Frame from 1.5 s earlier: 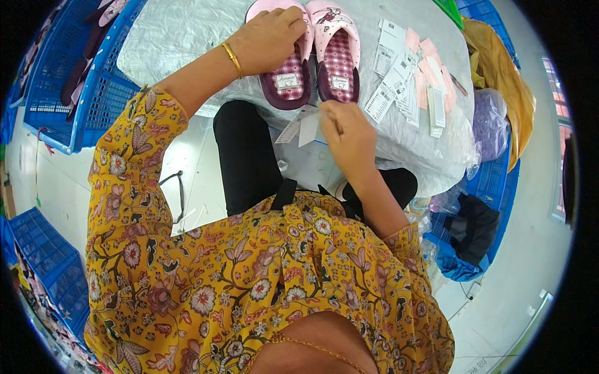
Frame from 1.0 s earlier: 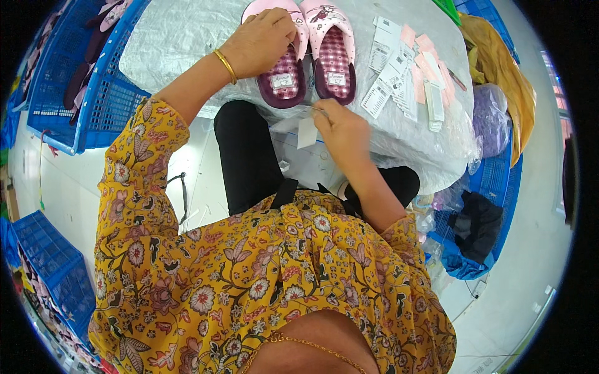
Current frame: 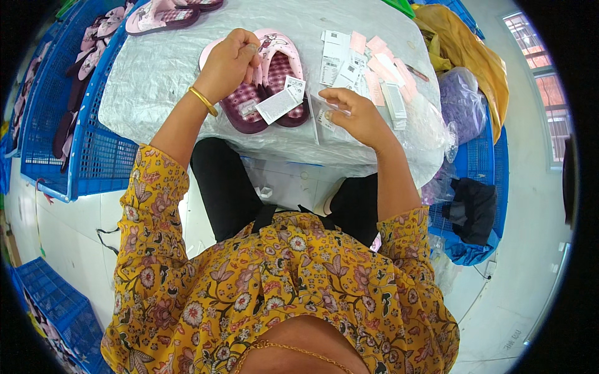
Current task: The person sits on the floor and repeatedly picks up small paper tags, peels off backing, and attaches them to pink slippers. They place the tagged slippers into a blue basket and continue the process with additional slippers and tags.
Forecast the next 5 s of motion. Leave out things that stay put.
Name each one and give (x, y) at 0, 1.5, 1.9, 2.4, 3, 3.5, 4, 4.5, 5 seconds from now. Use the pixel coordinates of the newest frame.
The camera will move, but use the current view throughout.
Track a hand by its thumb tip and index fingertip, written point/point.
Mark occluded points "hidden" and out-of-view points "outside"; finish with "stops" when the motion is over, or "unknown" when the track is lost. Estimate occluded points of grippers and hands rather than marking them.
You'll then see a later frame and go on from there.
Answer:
bunch of white paper tags: (281, 101) (255, 105) (239, 112) (240, 116) (241, 129) stops
pink paper tag: hidden (289, 113) (290, 102) (280, 115) (269, 110) (273, 114) (275, 112) (273, 112) (271, 116)
left hand: (253, 45)/(257, 48) (263, 78)/(271, 79) (264, 79)/(272, 79) (263, 83)/(270, 82) (261, 101)/(272, 98) (264, 103)/(269, 101) stops
right hand: (330, 116)/(323, 94) (301, 125)/(287, 102) (304, 100)/(304, 91) (280, 122)/(281, 106) (274, 123)/(276, 118) (280, 107)/(282, 103) (284, 112)/(284, 102) (282, 115)/(285, 108) (277, 111)/(279, 106)

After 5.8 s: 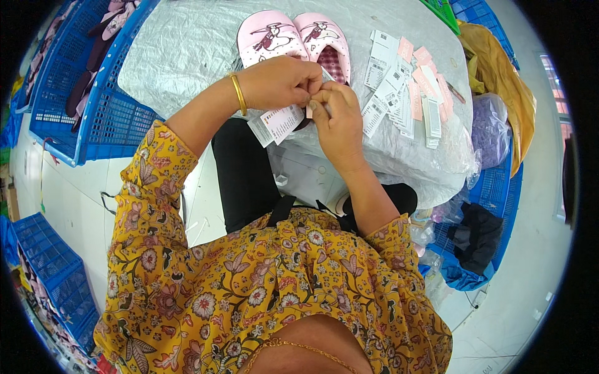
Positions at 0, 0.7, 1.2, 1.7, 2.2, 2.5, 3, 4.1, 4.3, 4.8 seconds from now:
pair of pink slippers: (295, 54) (295, 54) (295, 54) (295, 54) (297, 55) outside hidden hidden hidden hidden
bunch of white paper tags: (279, 123) (274, 99) (287, 111) (289, 117) (289, 115) (376, 4) hidden hidden hidden hidden
pink paper tag: (310, 111) (309, 100) (318, 103) (316, 106) (319, 102) hidden hidden hidden hidden hidden
pair of pink slippers: outside outside outside outside outside outside outside (310, 60) (296, 58) (281, 47)
left hand: (306, 99)/(304, 95) (280, 54)/(278, 44) (307, 88)/(306, 84) (304, 88)/(298, 85) (234, 47)/(233, 44) (208, 44)/(207, 41) outside (288, 57)/(319, 46) (274, 80)/(298, 61) (384, 97)/(399, 86)
right hand: (312, 105)/(318, 100) (314, 96)/(321, 93) (320, 90)/(325, 87) (312, 88)/(322, 87) (304, 64)/(311, 45) outside (369, 26)/(372, 17) (428, 93)/(431, 84) (420, 90)/(424, 80) (427, 86)/(432, 79)

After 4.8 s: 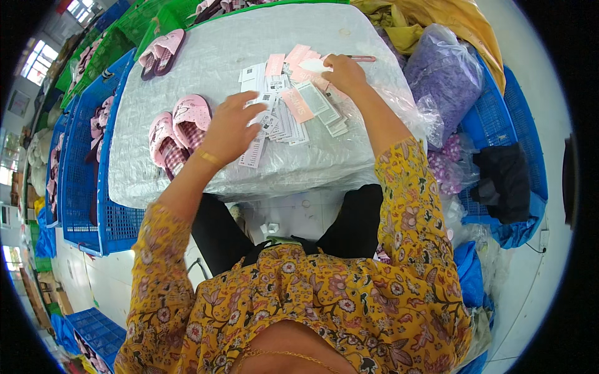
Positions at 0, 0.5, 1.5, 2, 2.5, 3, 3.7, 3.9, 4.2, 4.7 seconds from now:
pink paper tag: (298, 105) (294, 109) (273, 96) (306, 152) (364, 110) (367, 118) (365, 121) (365, 121) (366, 123) (371, 148)
left hand: (255, 126)/(261, 107) (287, 104)/(284, 94) (255, 84)/(249, 82) (305, 147)/(297, 143) (368, 104)/(364, 102) (374, 115)/(370, 113) (368, 114)/(364, 111) (368, 114)/(364, 112) (370, 117)/(364, 114) (367, 150)/(365, 146)
right hand: (323, 75)/(326, 66) (305, 116)/(305, 93) (300, 112)/(309, 85) (322, 152)/(326, 143) (348, 159)/(349, 148) (335, 150)/(332, 145) (310, 219)/(307, 213) (302, 215)/(298, 211) (351, 182)/(347, 176) (380, 155)/(385, 143)

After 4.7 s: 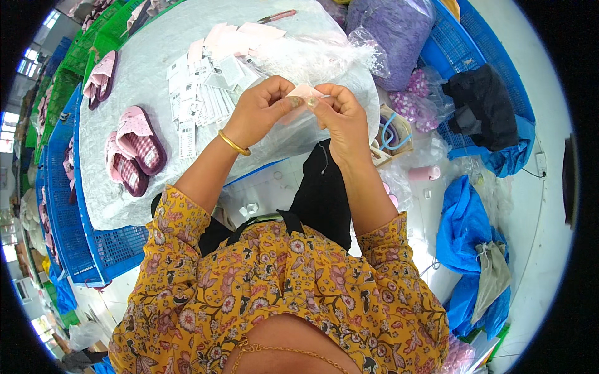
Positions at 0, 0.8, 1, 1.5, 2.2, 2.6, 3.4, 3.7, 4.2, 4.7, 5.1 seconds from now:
white barcode tag: (187, 129) (187, 129) (187, 129) (187, 129) (187, 129) (187, 129) (175, 139) (173, 159) (182, 170) (182, 175) (192, 191)
left hand: (296, 102)/(295, 98) (284, 136)/(281, 136) (271, 137)/(268, 136) (200, 121)/(197, 109) (207, 71)/(207, 67) (193, 125)/(187, 109) (188, 165)/(186, 156) (190, 182)/(188, 177) (188, 181)/(185, 170) (198, 185)/(197, 178) (190, 179)/(187, 167)
right hand: (310, 102)/(316, 89) (288, 149)/(294, 144) (285, 148)/(291, 138) (257, 156)/(259, 153) (268, 153)/(270, 151) (273, 151)/(275, 151) (231, 149)/(236, 150) (195, 146)/(199, 145) (198, 168)/(199, 164) (198, 173)/(195, 168) (206, 168)/(205, 163)

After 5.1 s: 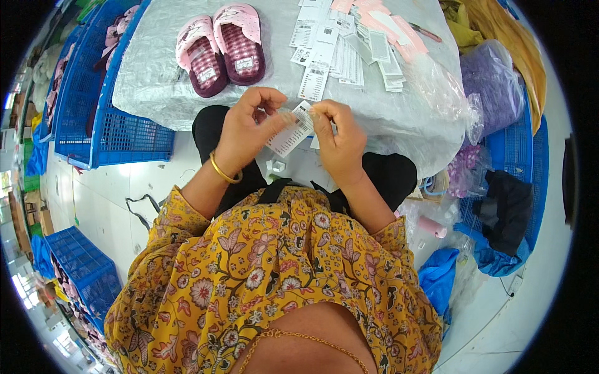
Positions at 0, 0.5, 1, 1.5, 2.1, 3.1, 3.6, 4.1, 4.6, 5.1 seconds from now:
white barcode tag: (291, 130) (292, 134) (296, 124) (310, 115) (307, 135) (328, 133) (328, 134) (331, 139) (334, 126) (327, 85)
small white paper tag: hidden hidden hidden hidden hidden hidden hidden (343, 36) (344, 24) (356, 62)
left hand: (286, 114)/(287, 100) (298, 111)/(299, 112) (297, 112)/(294, 111) (301, 117)/(297, 115) (305, 127)/(303, 128) (338, 38)/(347, 33) (339, 34)/(345, 26) (339, 29)/(334, 24) (331, 6)/(332, 2) (345, 46)/(350, 41)
right hand: (314, 116)/(317, 110) (315, 113)/(317, 107) (312, 121)/(318, 107) (314, 124)/(315, 112) (309, 137)/(310, 131) (340, 134)/(341, 132) (344, 135)/(345, 133) (349, 136)/(349, 136) (351, 118)/(351, 114) (347, 80)/(360, 60)

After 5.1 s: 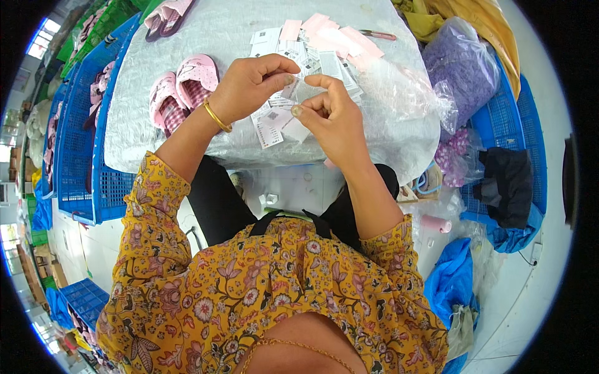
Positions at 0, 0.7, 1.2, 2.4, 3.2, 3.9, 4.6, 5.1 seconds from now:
white barcode tag: (278, 122) (310, 139) (312, 140) (301, 162) (270, 164) (273, 160) (276, 175) (250, 180)
small white paper tag: (303, 91) (305, 103) (305, 107) (302, 148) (295, 156) (295, 153) (283, 171) hidden
white barcode tag: (267, 133) (267, 133) (267, 133) (267, 133) (264, 108) (278, 121) (274, 167) (245, 175)
left hand: (289, 79)/(295, 71) (295, 95)/(303, 87) (301, 100)/(308, 94) (296, 135)/(294, 128) (250, 95)/(242, 88) (279, 123)/(277, 115) (281, 152)/(283, 154) (253, 156)/(252, 157)
right hand: (297, 111)/(308, 88) (296, 117)/(306, 97) (299, 122)/(307, 99) (304, 141)/(308, 128) (296, 150)/(298, 139) (284, 132)/(291, 113) (284, 161)/(290, 151) (260, 155)/(267, 141)

